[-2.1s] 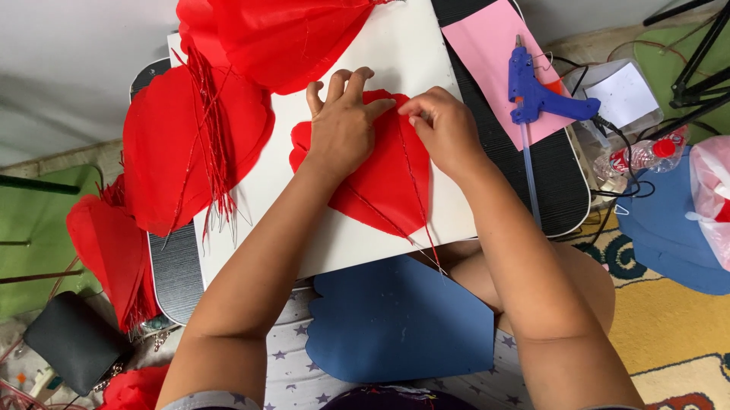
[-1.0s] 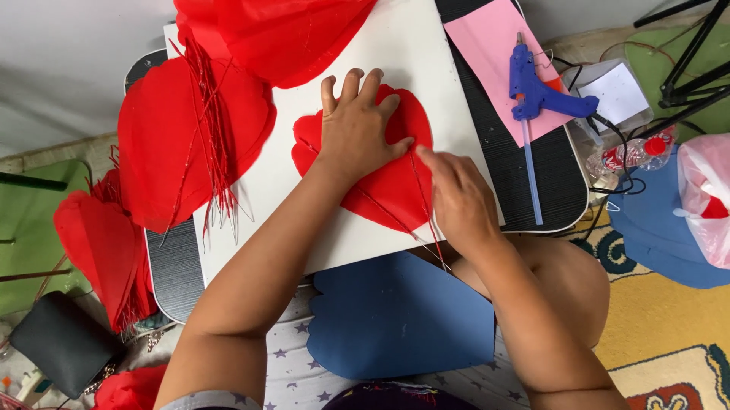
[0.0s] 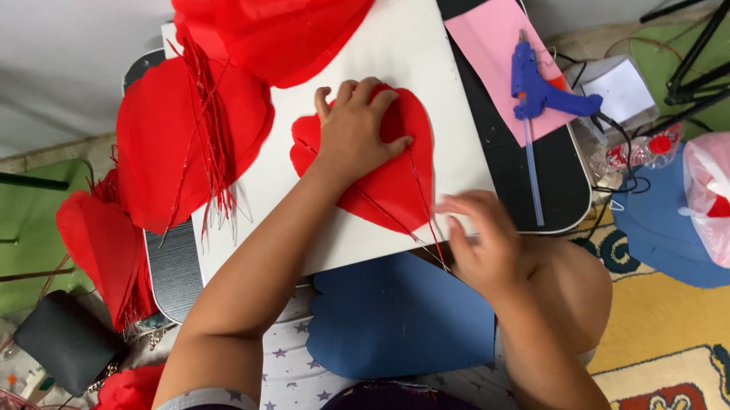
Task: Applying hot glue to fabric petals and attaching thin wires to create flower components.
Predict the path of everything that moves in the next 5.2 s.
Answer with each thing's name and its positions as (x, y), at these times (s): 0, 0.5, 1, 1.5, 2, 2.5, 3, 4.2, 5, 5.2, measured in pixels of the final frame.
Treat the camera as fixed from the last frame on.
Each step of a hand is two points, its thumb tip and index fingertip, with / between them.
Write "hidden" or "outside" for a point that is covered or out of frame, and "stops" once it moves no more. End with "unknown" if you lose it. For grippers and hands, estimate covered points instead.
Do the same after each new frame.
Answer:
red fabric petal with two attached wires: (384, 178) (368, 156) (374, 155) (375, 160) (365, 144) (359, 150) (347, 128) stops
left hand: (403, 144)/(393, 99) (366, 83)/(363, 59) (365, 108)/(363, 64) (370, 129)/(384, 76) (357, 122)/(364, 75) (354, 99)/(366, 63) (341, 82)/(355, 66) (335, 109)/(351, 63) (323, 122)/(334, 55) (325, 123)/(329, 55)
right hand: (449, 217)/(445, 200) (437, 219)/(430, 198) (441, 213)/(438, 193) (521, 200)/(557, 172) (438, 95)/(428, 113) (397, 147)/(380, 132) (459, 117)/(459, 154) (571, 108)/(550, 142) (361, 126)/(362, 125) (358, 125)/(365, 119)

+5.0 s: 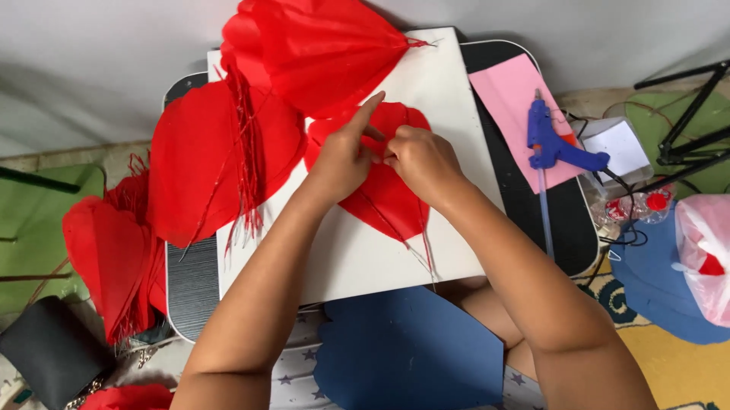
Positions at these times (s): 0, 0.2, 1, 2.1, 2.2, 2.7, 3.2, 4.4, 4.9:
left hand: (362, 154)/(382, 96) (363, 156)/(377, 95) (368, 155)/(387, 105) (422, 200)/(469, 145) (423, 202)/(472, 149) (433, 210)/(491, 175) (436, 217)/(492, 179) (451, 184)/(448, 161) (469, 190)/(479, 180)
right hand: (394, 161)/(395, 159) (390, 159)/(396, 154) (404, 166)/(406, 157) (486, 183)/(490, 181) (491, 183)/(489, 184) (510, 179)/(515, 177) (535, 166)/(528, 176) (573, 161)/(520, 170) (543, 165)/(488, 165)

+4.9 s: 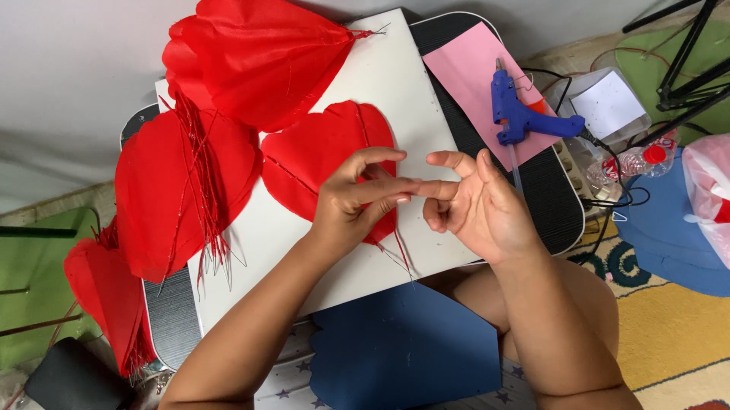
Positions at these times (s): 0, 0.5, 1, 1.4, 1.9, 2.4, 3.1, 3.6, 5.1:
left hand: (410, 192)/(416, 180) (402, 192)/(399, 187) (399, 188)/(409, 171) (402, 214)/(428, 174) (401, 224)/(430, 179) (408, 261)/(444, 181) (414, 207)/(432, 154) (415, 202)/(438, 163) (421, 221)/(456, 186)
right hand: (486, 151)/(432, 159) (488, 148)/(433, 155) (547, 143)/(468, 127) (435, 190)/(451, 184) (442, 178)/(448, 174) (448, 177)/(450, 179) (417, 212)/(417, 202) (421, 207)/(423, 211) (434, 217)/(429, 226)

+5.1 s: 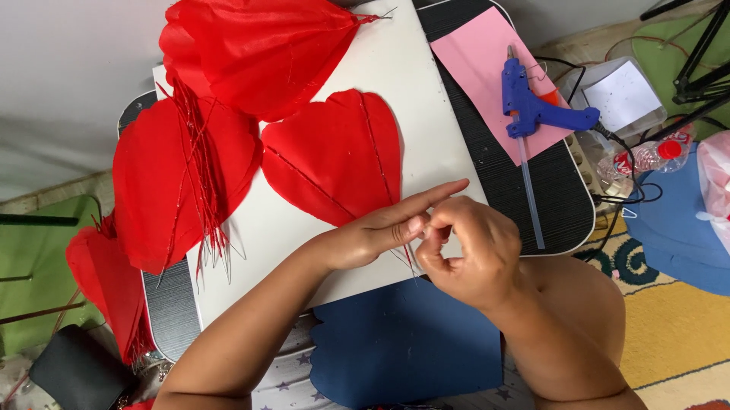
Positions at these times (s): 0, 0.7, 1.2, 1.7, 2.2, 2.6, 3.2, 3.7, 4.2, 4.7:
left hand: (426, 221)/(465, 184) (417, 207)/(458, 179) (420, 207)/(456, 182) (423, 211)/(457, 182) (418, 217)/(382, 238) (379, 177)/(381, 181) (409, 202)/(427, 178) (412, 212)/(441, 178) (413, 221)/(442, 181) (417, 225)/(447, 180)
right hand: (440, 217)/(434, 227) (433, 209)/(425, 219) (461, 207)/(456, 217) (429, 220)/(423, 220) (596, 152)/(577, 204) (503, 200)/(520, 207) (446, 191)/(449, 178) (489, 167)/(488, 175) (454, 177)/(454, 175) (476, 168)/(476, 172)

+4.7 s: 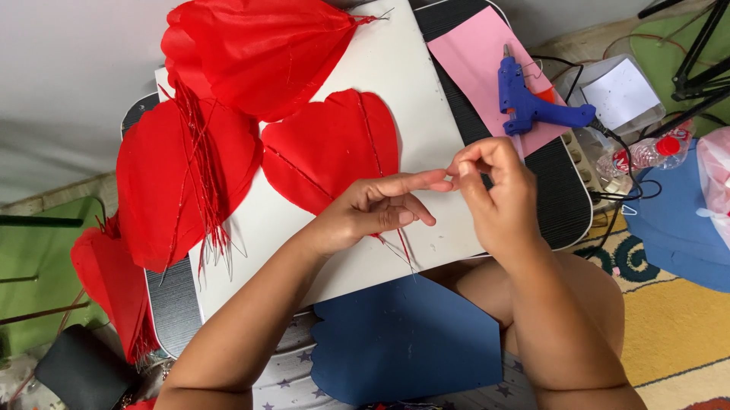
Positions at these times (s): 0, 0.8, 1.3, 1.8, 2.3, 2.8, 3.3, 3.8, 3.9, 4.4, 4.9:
left hand: (413, 219)/(442, 176) (432, 249)/(456, 179) (433, 245)/(460, 177) (428, 234)/(452, 170) (426, 214)/(436, 165) (404, 205)/(417, 164) (345, 309)/(353, 286) (431, 359)/(437, 322) (503, 383)/(513, 353) (481, 359)/(491, 323) (383, 382)/(396, 348)
right hand: (471, 164)/(471, 167) (473, 169)/(472, 181) (468, 172)/(470, 182) (459, 188)/(459, 195) (414, 198)/(471, 207) (457, 175)/(501, 173) (481, 214)/(495, 226) (558, 363)/(493, 366) (549, 376)/(491, 368) (475, 409)/(465, 373) (496, 267)/(491, 278)

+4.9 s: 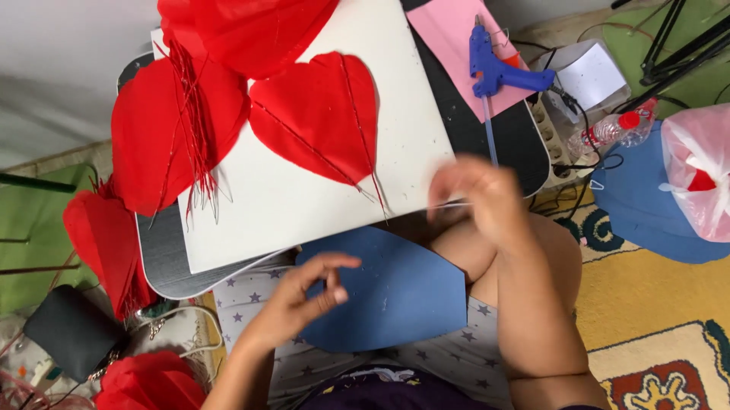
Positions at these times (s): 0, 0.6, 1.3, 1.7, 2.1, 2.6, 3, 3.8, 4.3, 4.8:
red fabric petal with two attached wires: (321, 115) (321, 115) (321, 115) (321, 115) (321, 115) (318, 114) (333, 131) (360, 95) (310, 130) (330, 112)
left hand: (345, 291)/(358, 265) (352, 325)/(364, 307) (340, 275)/(350, 265) (351, 233)/(358, 218) (358, 209)/(373, 197) (352, 206)/(360, 195) (356, 233)/(370, 223) (307, 242)/(316, 221) (261, 225)/(265, 199) (377, 175)/(369, 120)
right hand: (449, 192)/(443, 202) (413, 169)/(403, 130) (426, 189)/(408, 182) (427, 201)/(419, 220) (431, 164)/(425, 188) (403, 205)/(404, 208) (383, 231)/(379, 236) (472, 167)/(457, 159) (364, 230)/(373, 212) (386, 131)/(383, 117)

